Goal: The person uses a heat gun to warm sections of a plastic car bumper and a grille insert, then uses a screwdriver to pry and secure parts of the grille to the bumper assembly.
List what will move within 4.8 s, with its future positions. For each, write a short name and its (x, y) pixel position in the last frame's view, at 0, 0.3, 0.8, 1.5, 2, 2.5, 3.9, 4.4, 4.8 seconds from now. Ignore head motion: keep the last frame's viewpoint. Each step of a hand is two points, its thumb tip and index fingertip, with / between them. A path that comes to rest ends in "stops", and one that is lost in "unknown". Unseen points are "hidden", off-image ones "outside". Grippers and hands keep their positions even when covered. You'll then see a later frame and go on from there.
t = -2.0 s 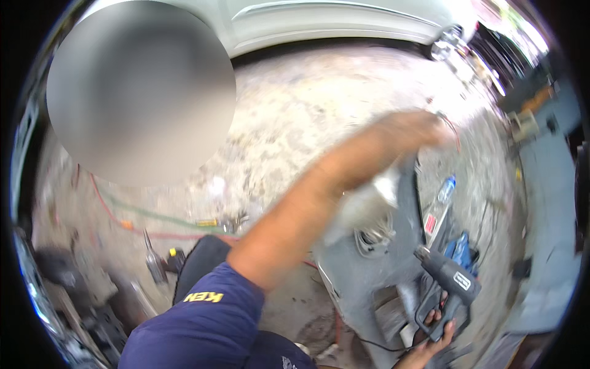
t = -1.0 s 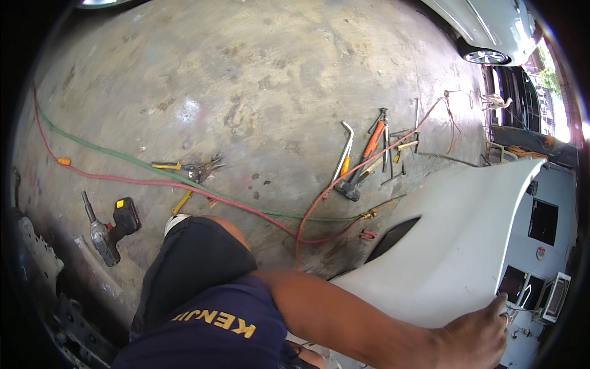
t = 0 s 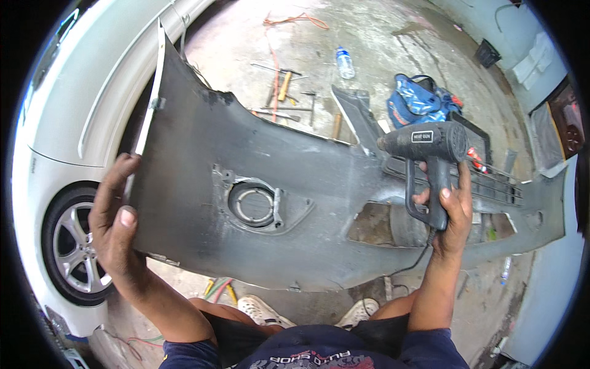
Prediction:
black heat gun: (433, 149) (425, 148) (444, 150) (455, 157) (446, 162) (436, 170) (441, 163) stops
plastic car bumper: (336, 189) (340, 184) (348, 182) (356, 187) (353, 195) stops
left hand: (134, 214)/(127, 163) (135, 220)/(131, 177) (134, 220)/(132, 176) (127, 218)/(124, 173) (123, 216)/(122, 169) (126, 220)/(122, 169) (111, 235)/(120, 169) stops
right hand: (446, 190)/(455, 154) (446, 192)/(445, 153) (466, 197)/(462, 160) (473, 201)/(473, 164) (468, 204)/(462, 167) (464, 211)/(453, 170) (459, 195)/(456, 166) stops

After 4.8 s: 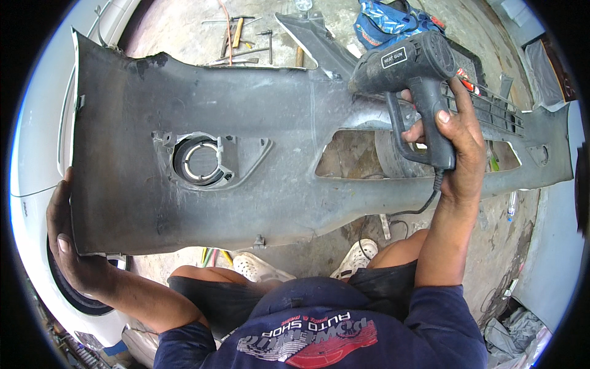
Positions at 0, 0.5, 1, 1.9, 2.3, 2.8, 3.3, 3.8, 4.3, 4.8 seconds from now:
black heat gun: (414, 69) (359, 127) (341, 170) (344, 184) (350, 161) (356, 154) (352, 161) (353, 161) (348, 162) (354, 126)
plastic car bumper: (309, 131) (291, 131) (289, 135) (295, 138) (298, 138) (298, 140) (300, 141) (300, 142) (293, 139) (285, 132)
left hand: (63, 239)/(61, 179) (62, 238)/(59, 177) (61, 236)/(58, 175) (54, 220)/(54, 167) (48, 223)/(53, 168) (62, 219)/(54, 166) (54, 223)/(54, 166) (53, 232)/(54, 169) (60, 223)/(54, 168) (57, 221)/(55, 165)
right hand: (442, 115)/(441, 81) (424, 163)/(389, 104) (408, 204)/(369, 128) (403, 221)/(368, 145) (404, 207)/(381, 127) (412, 202)/(390, 118) (409, 205)/(384, 120) (410, 205)/(385, 120) (414, 204)/(382, 116) (416, 182)/(393, 94)

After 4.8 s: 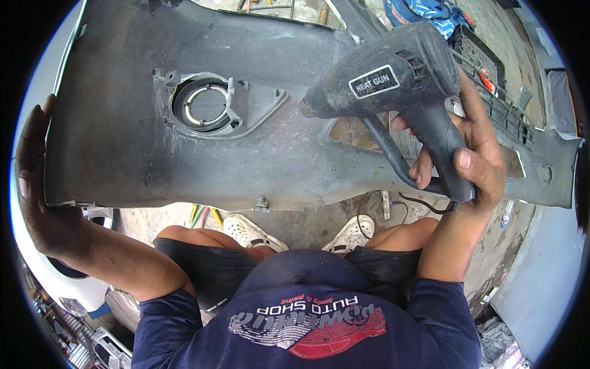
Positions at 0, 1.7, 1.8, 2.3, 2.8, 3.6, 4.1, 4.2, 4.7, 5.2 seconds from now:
black heat gun: (401, 85) (372, 143) (372, 154) (371, 161) (370, 154) (373, 109) (386, 67) (389, 61) (400, 45) (405, 44)
plastic car bumper: (311, 81) (316, 94) (317, 94) (319, 96) (319, 96) (312, 90) (311, 90) (314, 90) (310, 76) (310, 62)
right hand: (469, 156)/(440, 65) (448, 195)/(407, 102) (448, 202)/(403, 109) (446, 205)/(400, 117) (445, 201)/(401, 107) (439, 169)/(409, 78) (430, 123)/(424, 58) (429, 115)/(427, 56) (427, 97)/(439, 56) (431, 95)/(442, 56)

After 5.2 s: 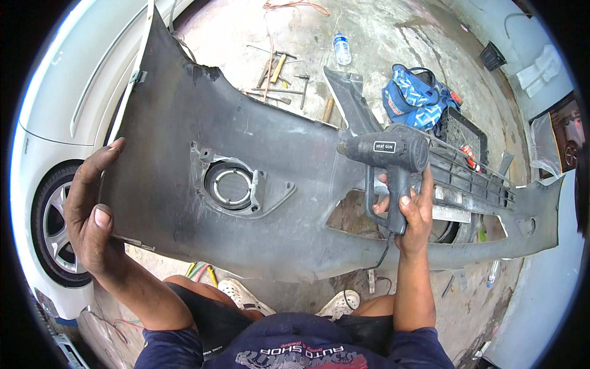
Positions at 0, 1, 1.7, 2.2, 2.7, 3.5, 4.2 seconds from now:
black heat gun: (393, 154) (384, 162) (359, 187) (360, 215) (386, 165) (431, 159) outside
plastic car bumper: (324, 183) (328, 186) (328, 187) (328, 188) (319, 190) (348, 160) (454, 182)
right hand: (406, 198)/(422, 158) (404, 207)/(415, 160) (395, 228)/(389, 170) (405, 248)/(387, 191) (403, 209)/(416, 162) (426, 210)/(439, 177) outside

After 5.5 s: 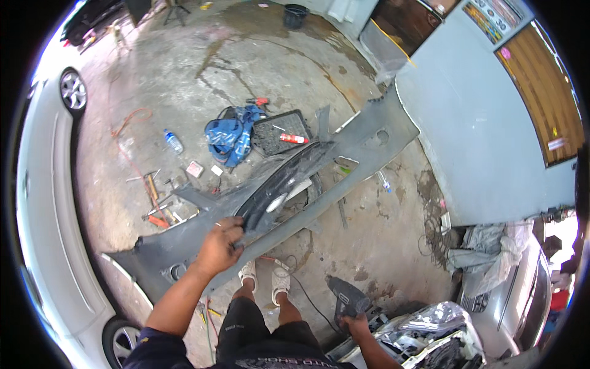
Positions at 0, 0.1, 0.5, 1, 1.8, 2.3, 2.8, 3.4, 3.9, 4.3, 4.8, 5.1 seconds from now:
black heat gun: (348, 297) (351, 289) (353, 286) (342, 301) (343, 286) (323, 273) (300, 275) (271, 274) (265, 274) (275, 287) (272, 290) (276, 295)
black slatted grille insert: (281, 184) (270, 207) (270, 262) (222, 252) (150, 313) hidden hidden hidden hidden outside (223, 342) (250, 328)
left hand: (240, 246)/(241, 235) (238, 275)/(242, 266) (245, 336)/(245, 328) (170, 310)/(165, 299) unknown
right hand: (342, 320)/(344, 312) (345, 313)/(347, 305) (352, 309)/(350, 301) (343, 328)/(340, 315) (345, 311)/(342, 300) (331, 299)/(325, 289) (309, 299)/(302, 290) (281, 299)/(277, 292) (282, 297)/(276, 288) (290, 309)/(286, 300) (289, 313)/(285, 303) (292, 317)/(288, 305)

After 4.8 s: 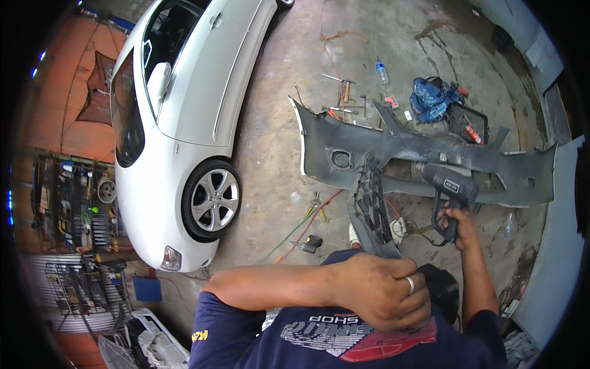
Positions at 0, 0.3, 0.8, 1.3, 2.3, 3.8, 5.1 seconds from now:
black heat gun: (452, 186) (452, 191) (448, 199) (446, 195) (442, 187) (360, 188) (389, 198)
black slatted grille insert: (371, 208) (386, 214) (395, 207) (406, 218) (352, 212) (307, 236) (321, 231)
left hand: (426, 307)/(414, 294) (430, 316)/(432, 301) (459, 313)/(469, 293) (463, 272)/(476, 216) (350, 173)/(352, 176) (292, 236)/(312, 238) (296, 263)/(306, 255)
right hand: (450, 211)/(447, 206) (451, 214)/(449, 209) (443, 228)/(441, 220) (439, 242)/(438, 233) (437, 220)/(438, 209) (367, 204)/(372, 199) (394, 214)/(395, 211)

